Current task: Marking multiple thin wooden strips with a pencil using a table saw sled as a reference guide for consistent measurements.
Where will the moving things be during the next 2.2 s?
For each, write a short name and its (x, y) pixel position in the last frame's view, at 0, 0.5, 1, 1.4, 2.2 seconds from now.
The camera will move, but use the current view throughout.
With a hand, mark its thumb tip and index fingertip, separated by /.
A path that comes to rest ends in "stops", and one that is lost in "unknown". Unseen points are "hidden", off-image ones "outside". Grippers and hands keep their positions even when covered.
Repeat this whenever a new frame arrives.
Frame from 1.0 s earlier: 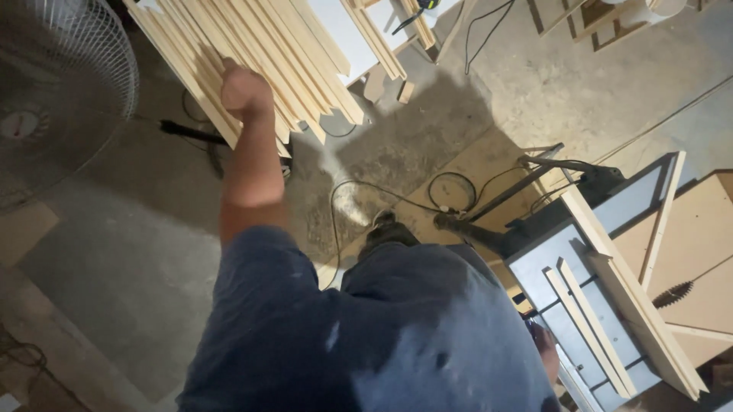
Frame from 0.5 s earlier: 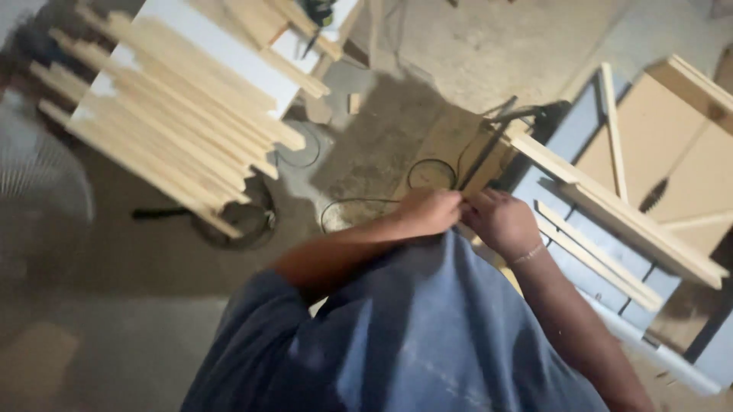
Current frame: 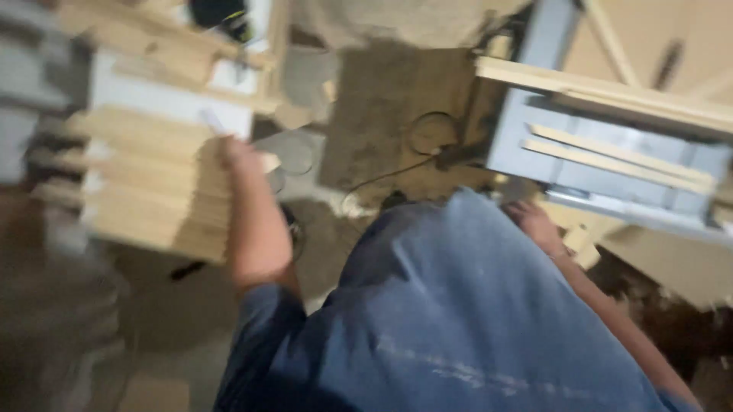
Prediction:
blue marking pencil: (213, 124) (256, 116) stops
short mitered wooden strip: (622, 156) (622, 156) (624, 157) (624, 162) (645, 167)
short mitered wooden strip: (616, 167) (616, 167) (621, 165) (621, 170) (643, 174)
left hand: (206, 140)/(220, 140) (347, 112)/(342, 114) (553, 126)/(554, 124) (588, 176)/(609, 149) (609, 119)/(604, 103)
right hand: (500, 225)/(501, 211) (575, 224)/(580, 212) (633, 178)/(640, 162) (632, 188)/(643, 172) (725, 119)/(728, 108)

